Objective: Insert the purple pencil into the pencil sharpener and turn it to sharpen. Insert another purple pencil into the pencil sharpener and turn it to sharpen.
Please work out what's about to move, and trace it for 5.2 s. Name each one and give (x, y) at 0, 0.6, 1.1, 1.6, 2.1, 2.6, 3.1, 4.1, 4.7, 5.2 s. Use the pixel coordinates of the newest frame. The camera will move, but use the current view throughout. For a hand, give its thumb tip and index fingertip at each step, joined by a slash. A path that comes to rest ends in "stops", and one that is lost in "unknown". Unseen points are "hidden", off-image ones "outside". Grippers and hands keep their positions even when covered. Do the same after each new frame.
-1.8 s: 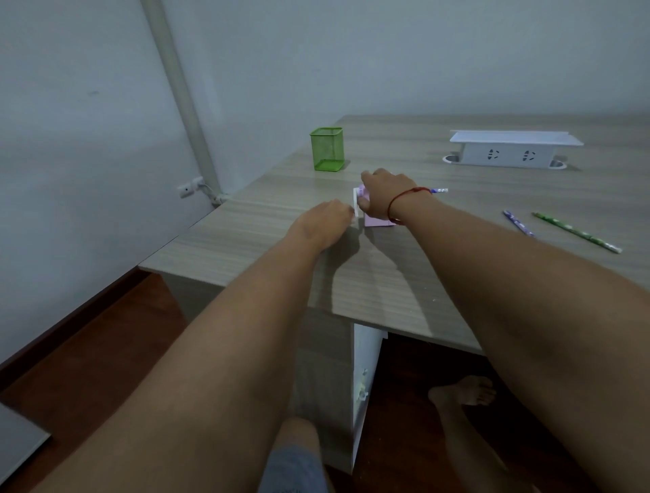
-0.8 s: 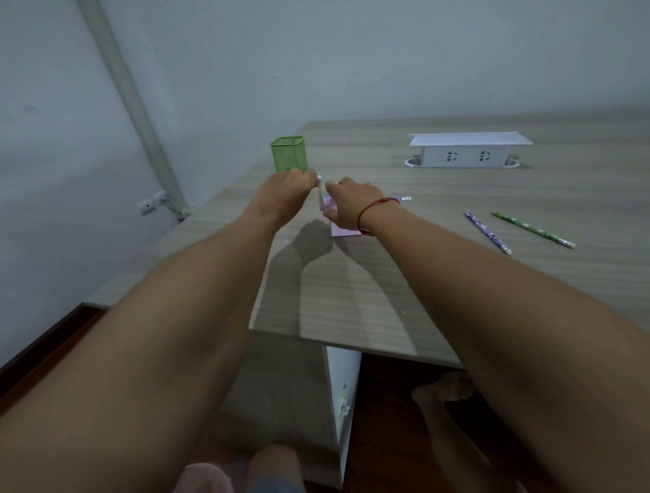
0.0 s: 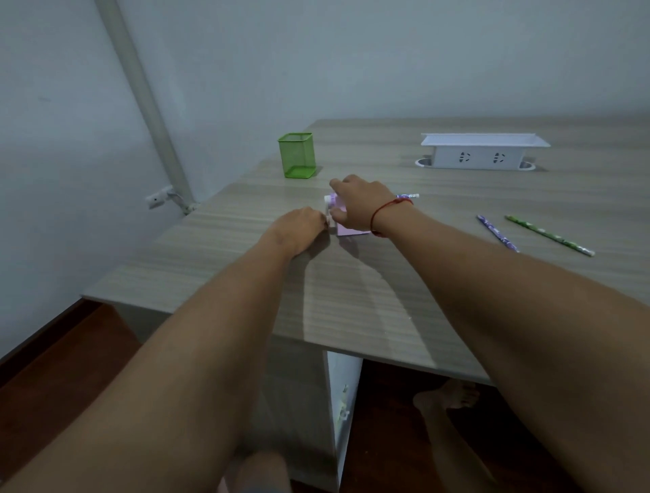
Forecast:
pink crank pencil sharpener: (348, 217) (348, 214) (348, 215) (349, 215) (349, 214) (348, 214) (351, 207) (356, 215) (354, 215) (373, 218)
purple patterned pencil: (404, 196) (404, 196) (404, 196) (404, 196) (404, 196) (404, 196) (395, 199) (378, 206) (430, 209) (453, 216)
left hand: (322, 223)/(317, 229) (311, 179)/(317, 179) (313, 191)/(317, 187) (313, 227)/(315, 223) (321, 223)/(316, 227) (316, 203)/(315, 205) (319, 209)/(315, 211) (352, 184)/(350, 197) (352, 182)/(347, 199) (373, 186)/(369, 203)
right hand: (331, 203)/(335, 186) (334, 204)/(336, 184) (330, 206)/(339, 190) (331, 203)/(340, 192) (332, 204)/(338, 193) (334, 205)/(334, 188) (376, 182)/(371, 191) (388, 201)/(382, 203) (449, 209)/(443, 214) (464, 220)/(465, 214)

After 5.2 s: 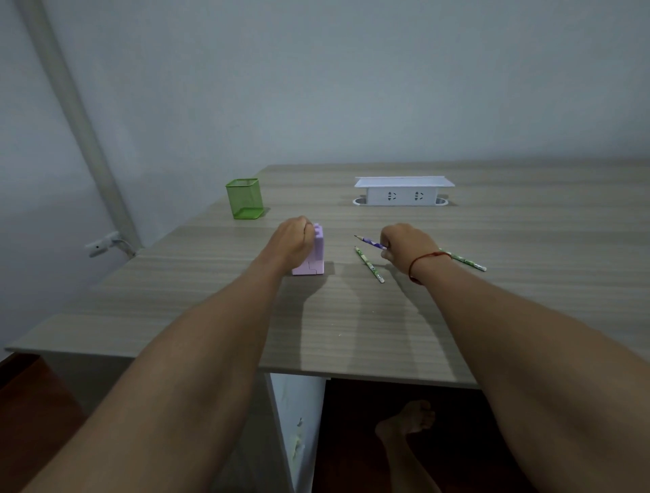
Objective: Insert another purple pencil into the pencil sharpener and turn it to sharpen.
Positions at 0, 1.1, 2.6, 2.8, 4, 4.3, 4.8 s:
pink crank pencil sharpener: (311, 251) (318, 251) (302, 256) (303, 257) (293, 255) stops
purple patterned pencil: (377, 245) (388, 262) stops
purple patterned pencil: hidden (404, 249) (327, 247) (319, 247) (347, 241) stops
left hand: (308, 223)/(307, 238) (309, 224)/(309, 237) (296, 224)/(297, 238) (294, 225)/(301, 237) (265, 259)/(270, 253) (263, 263)/(268, 267) (259, 241)/(259, 242)
right hand: (385, 248)/(386, 243) (416, 255)/(418, 250) (342, 243)/(335, 246) (329, 239)/(326, 248) (299, 261)/(284, 215) (278, 261)/(281, 221) (280, 256)/(280, 233)

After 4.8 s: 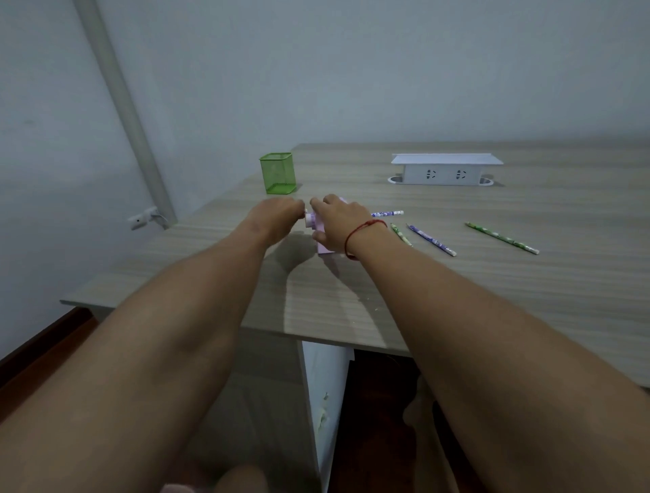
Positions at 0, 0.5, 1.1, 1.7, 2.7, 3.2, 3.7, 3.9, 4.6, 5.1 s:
left hand: (293, 212)/(294, 214) (291, 195)/(293, 200) (299, 234)/(298, 235) (294, 212)/(296, 213) (294, 236)/(295, 238) (304, 230)/(301, 228) (296, 188)/(300, 186) (289, 206)/(299, 203) (302, 242)/(300, 242) (306, 234)/(300, 236)

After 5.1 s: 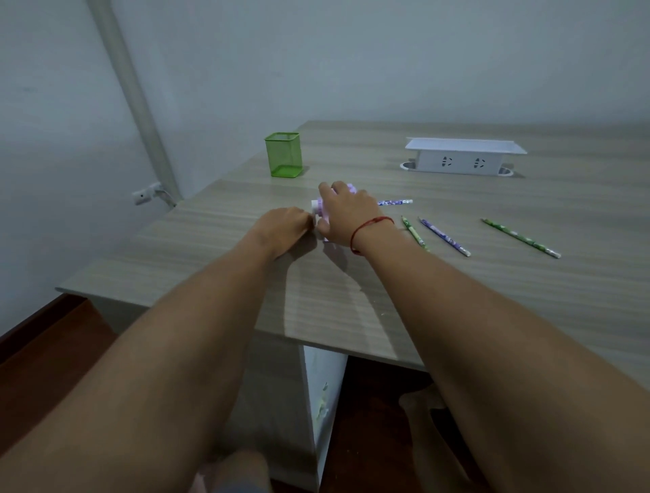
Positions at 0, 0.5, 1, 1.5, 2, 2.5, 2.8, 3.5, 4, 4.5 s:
left hand: (311, 225)/(305, 226) (301, 177)/(304, 175) (294, 210)/(310, 203) (310, 232)/(306, 235) (300, 184)/(304, 188) (301, 181)/(306, 182) (304, 212)/(309, 209) (310, 229)/(305, 230) (299, 198)/(303, 197) (304, 173)/(303, 173)

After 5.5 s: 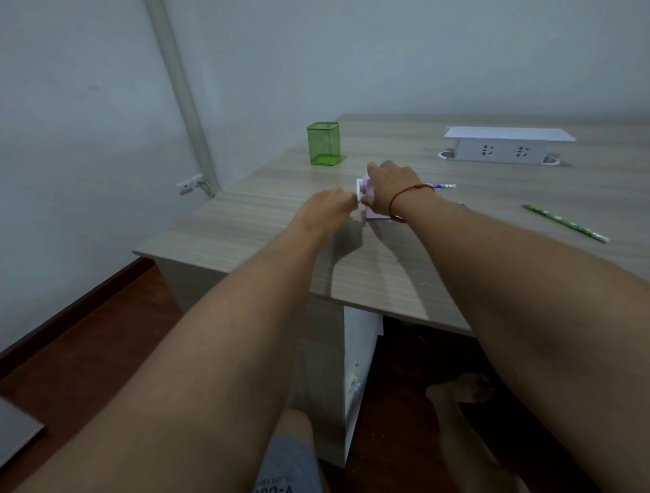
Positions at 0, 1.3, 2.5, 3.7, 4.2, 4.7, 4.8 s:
pink crank pencil sharpener: (375, 198) (377, 194) (376, 192) (378, 194) (384, 188) (377, 193) (376, 193)
purple patterned pencil: (439, 186) (439, 186) (439, 186) (439, 186) (439, 186) (394, 181) (399, 182)
left hand: (349, 201)/(350, 200) (354, 191)/(359, 188) (344, 188)/(348, 187) (353, 202)/(347, 206) (354, 199)/(349, 206) (372, 166)/(373, 176) (373, 166)/(372, 176)
right hand: (364, 193)/(374, 173) (365, 190)/(374, 169) (368, 191)/(373, 173) (367, 185)/(371, 167) (408, 182)/(399, 166) (406, 182)/(397, 183) (411, 181)/(405, 183)

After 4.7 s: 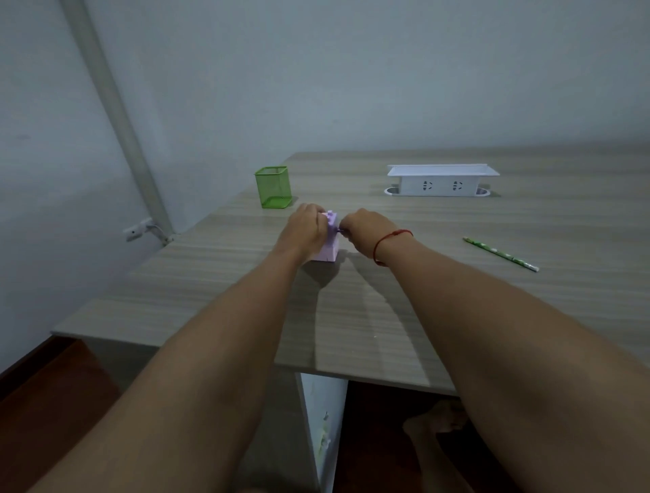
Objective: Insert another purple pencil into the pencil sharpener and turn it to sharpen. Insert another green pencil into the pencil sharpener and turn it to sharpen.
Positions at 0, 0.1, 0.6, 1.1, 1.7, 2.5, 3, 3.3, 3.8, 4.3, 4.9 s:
pink crank pencil sharpener: (326, 239) (325, 238) (344, 239) (362, 241) (362, 241) (331, 248) (331, 248) (332, 249) (332, 248) (322, 249) (321, 252)
purple patterned pencil: (339, 230) (344, 230) (402, 239) (410, 251) (430, 263) stops
green patterned pencil: (501, 254) (501, 254) (501, 254) (501, 254) (497, 256) (372, 240) (358, 240) (351, 240) (347, 239) (364, 239) (385, 239)
left hand: (318, 213)/(321, 221) (319, 213)/(320, 221) (335, 214)/(336, 221) (354, 219)/(354, 223) (352, 217)/(354, 220) (318, 220)/(324, 229) (319, 221)/(323, 227) (321, 220)/(325, 227) (320, 220)/(324, 214) (291, 265)/(294, 275) (297, 258)/(291, 261)
right hand: (352, 227)/(345, 227) (357, 225)/(352, 227) (415, 243)/(415, 242) (421, 250)/(424, 247) (496, 246)/(491, 237) (388, 237)/(374, 236) (375, 234)/(361, 234) (370, 233)/(355, 238) (365, 233)/(352, 232) (339, 258)/(320, 222) (305, 243)/(314, 228)

